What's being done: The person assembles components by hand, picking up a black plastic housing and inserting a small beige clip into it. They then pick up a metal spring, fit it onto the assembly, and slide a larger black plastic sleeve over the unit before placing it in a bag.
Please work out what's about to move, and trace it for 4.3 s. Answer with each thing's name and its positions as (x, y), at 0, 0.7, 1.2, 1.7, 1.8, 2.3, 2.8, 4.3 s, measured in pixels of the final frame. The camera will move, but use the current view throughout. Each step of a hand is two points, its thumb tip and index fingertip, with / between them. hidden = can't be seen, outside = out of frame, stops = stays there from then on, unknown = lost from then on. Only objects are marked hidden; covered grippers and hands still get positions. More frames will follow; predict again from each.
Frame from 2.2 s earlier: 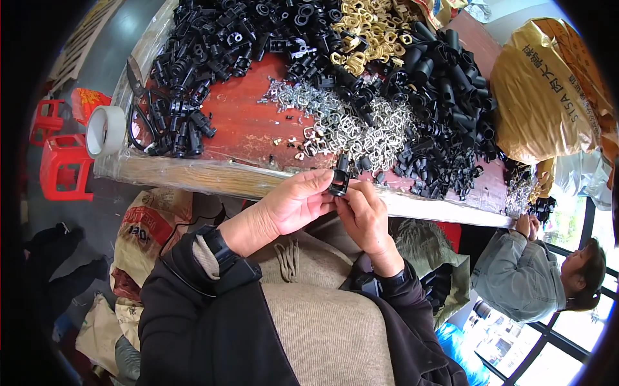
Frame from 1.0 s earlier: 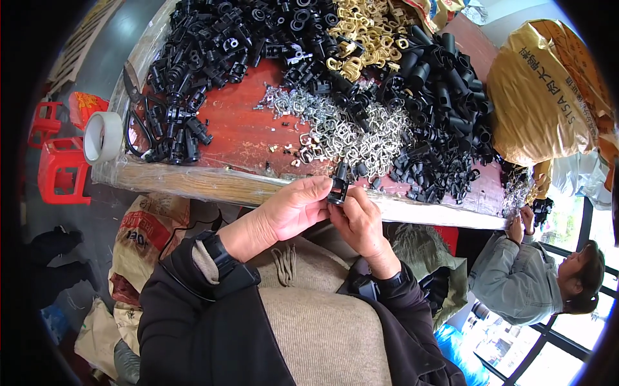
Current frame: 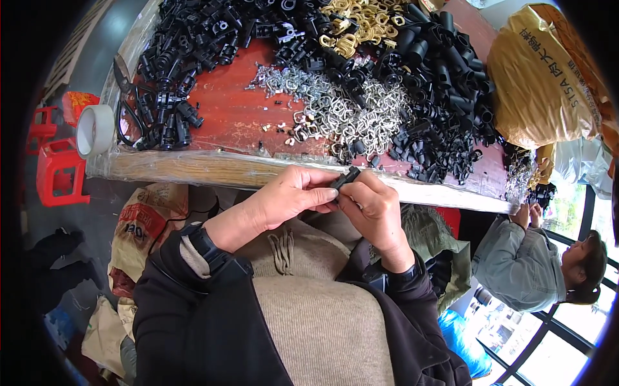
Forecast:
black plastic housing: (345, 179) (340, 184) (340, 177) (333, 145) (336, 141) (343, 131) (345, 148) (351, 166)
silver metal spring clip: hidden hidden hidden (372, 134) (367, 140) (351, 147) (354, 158) (348, 184)
left hand: (335, 189)/(346, 180) (327, 183)/(338, 181) (327, 179)/(338, 177) (318, 149)/(326, 143) (324, 146)/(331, 141) (329, 141)/(344, 131) (330, 156)/(344, 145) (336, 178)/(345, 175)
right hand: (344, 196)/(345, 191) (340, 210)/(342, 191) (374, 137)/(379, 123) (377, 131)/(373, 139) (374, 137)/(367, 145) (348, 157)/(346, 164) (363, 151)/(359, 161) (351, 190)/(356, 187)

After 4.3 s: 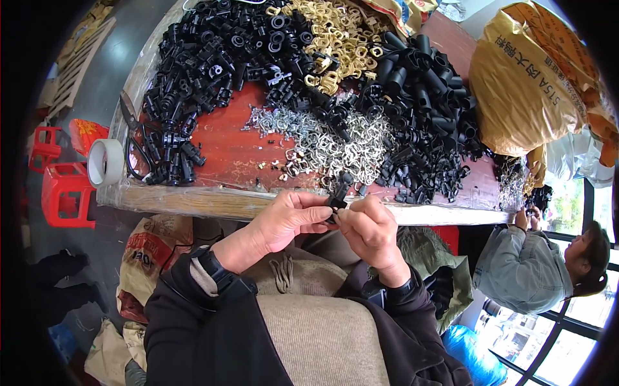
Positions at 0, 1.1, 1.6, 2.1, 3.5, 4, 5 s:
black plastic housing: (339, 196) (295, 170) (329, 165) (328, 172) (341, 192) (342, 189) (350, 205)
beige plastic clip: hidden (342, 90) (343, 177) (343, 190) (337, 201) (339, 195) (344, 208)
small black plastic insert: hidden hidden hidden hidden hidden (397, 177) (350, 204)
left hand: (325, 208)/(334, 204) (286, 179)/(297, 174) (319, 174)/(333, 163) (319, 179)/(332, 172) (330, 199)/(337, 200) (333, 192)/(340, 191) (342, 205)/(349, 205)
right hand: (340, 217)/(344, 215) (345, 94)/(351, 92) (347, 185)/(344, 190) (348, 192)/(348, 183) (393, 183)/(397, 181) (398, 179)/(397, 182) (352, 214)/(360, 202)

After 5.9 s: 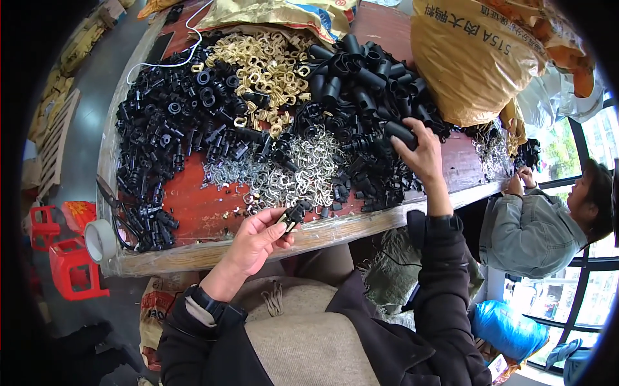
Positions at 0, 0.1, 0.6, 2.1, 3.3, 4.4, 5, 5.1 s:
black plastic housing: (295, 215) (295, 214) (299, 210) (296, 238) hidden hidden hidden hidden
black plastic housing: hidden hidden hidden hidden hidden (251, 152) (212, 203) (209, 205)
large black plastic sleeve: (400, 133) (388, 162) (360, 198) (318, 251) (330, 267) hidden hidden hidden
left hand: (282, 224)/(290, 210) (283, 221)/(290, 206) (283, 212)/(292, 204) (298, 240)/(301, 217) (319, 272)/(318, 226) (248, 167)/(241, 161) (211, 208)/(212, 201) (214, 213)/(214, 205)
right hand: (398, 140)/(406, 121) (381, 168)/(386, 146) (373, 191)/(352, 183) (316, 279)/(311, 224) (333, 283)/(319, 250) (324, 220)/(321, 212) (266, 191)/(267, 188) (265, 191)/(267, 187)

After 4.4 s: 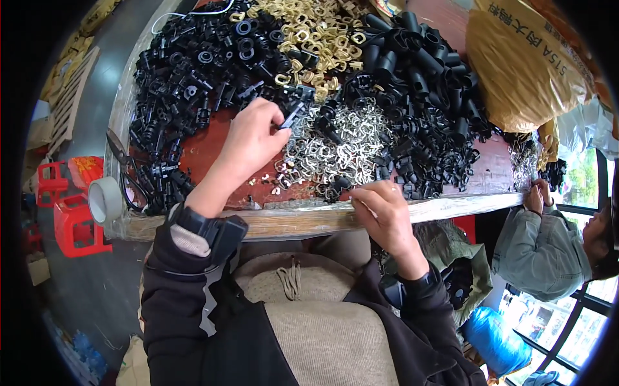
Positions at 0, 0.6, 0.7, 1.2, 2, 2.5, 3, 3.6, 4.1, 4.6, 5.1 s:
black plastic housing: (291, 115) (239, 166) (236, 168) (237, 176) (284, 190) (298, 188) (320, 199) (326, 209) (333, 211) (341, 193) (345, 196)
left hand: (286, 131)/(278, 123) (238, 172)/(240, 164) (241, 178)/(242, 169) (256, 181)/(257, 176) (305, 190)/(300, 185) (307, 190)/(312, 188) (311, 191)/(324, 184) (323, 216)/(333, 208) (325, 214)/(339, 199) unknown
right hand: (362, 201)/(361, 192) (300, 160)/(302, 156) (299, 160)/(302, 156) (303, 164)/(307, 158) (314, 181)/(310, 186) (319, 197)/(319, 197) (331, 207)/(332, 200) (330, 225)/(332, 222) (324, 231)/(337, 192) (334, 211)/(350, 178) (336, 214)/(350, 181)

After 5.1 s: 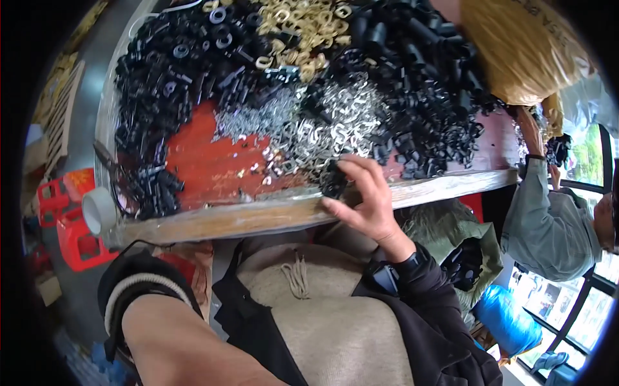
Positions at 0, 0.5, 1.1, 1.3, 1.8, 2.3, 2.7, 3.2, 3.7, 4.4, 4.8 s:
black plastic housing: (334, 180) (332, 184) (341, 185) (342, 187) (311, 221) (293, 198) (298, 187) (303, 165) (301, 170) (315, 188) (321, 197)
silver metal spring clip: hidden hidden hidden hidden hidden hidden (342, 149) (322, 170) (321, 177) (326, 200) (329, 209)
right hand: (326, 201)/(337, 164) (336, 202)/(351, 165) (324, 196)/(336, 159) (324, 199)/(336, 162) (310, 243)/(312, 196) (339, 151)/(339, 139) (342, 153)/(343, 163) (323, 172)/(325, 181) (327, 175)/(327, 175) (328, 197)/(332, 193) (334, 207)/(336, 204)

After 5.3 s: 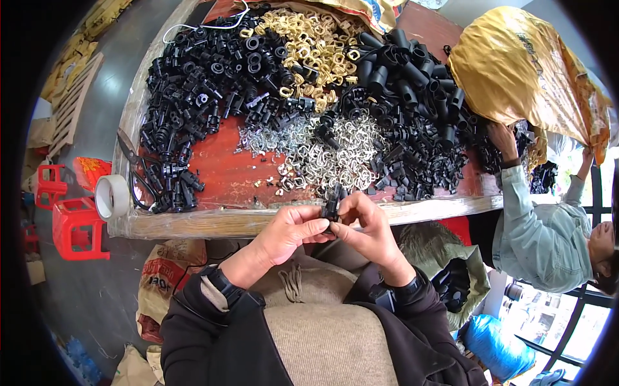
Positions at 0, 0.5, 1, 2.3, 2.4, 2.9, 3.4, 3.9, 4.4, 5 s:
black plastic housing: (332, 208) (292, 195) (286, 191) (318, 176) (317, 181) (330, 195) (328, 206) (333, 215) (333, 212) (331, 203)
beige plastic clip: hidden hidden (343, 117) (339, 183) (350, 180) (332, 203) (333, 209) (334, 220) (331, 217) (330, 208)
left hand: (323, 220)/(334, 217) (285, 202)/(296, 198) (280, 197)/(292, 191) (314, 185)/(321, 177) (314, 189)/(321, 181) (321, 209)/(327, 200) (316, 209)/(325, 207) (322, 216)/(331, 216) (325, 216)/(331, 209) (323, 209)/(329, 200)
right hand: (333, 226)/(342, 221) (337, 128)/(337, 119) (346, 119)/(348, 123) (343, 183)/(340, 184) (351, 180)/(346, 183) (338, 203)/(337, 203) (342, 206)/(339, 210) (341, 215)/(339, 217) (380, 188)/(382, 181) (367, 198)/(369, 194)

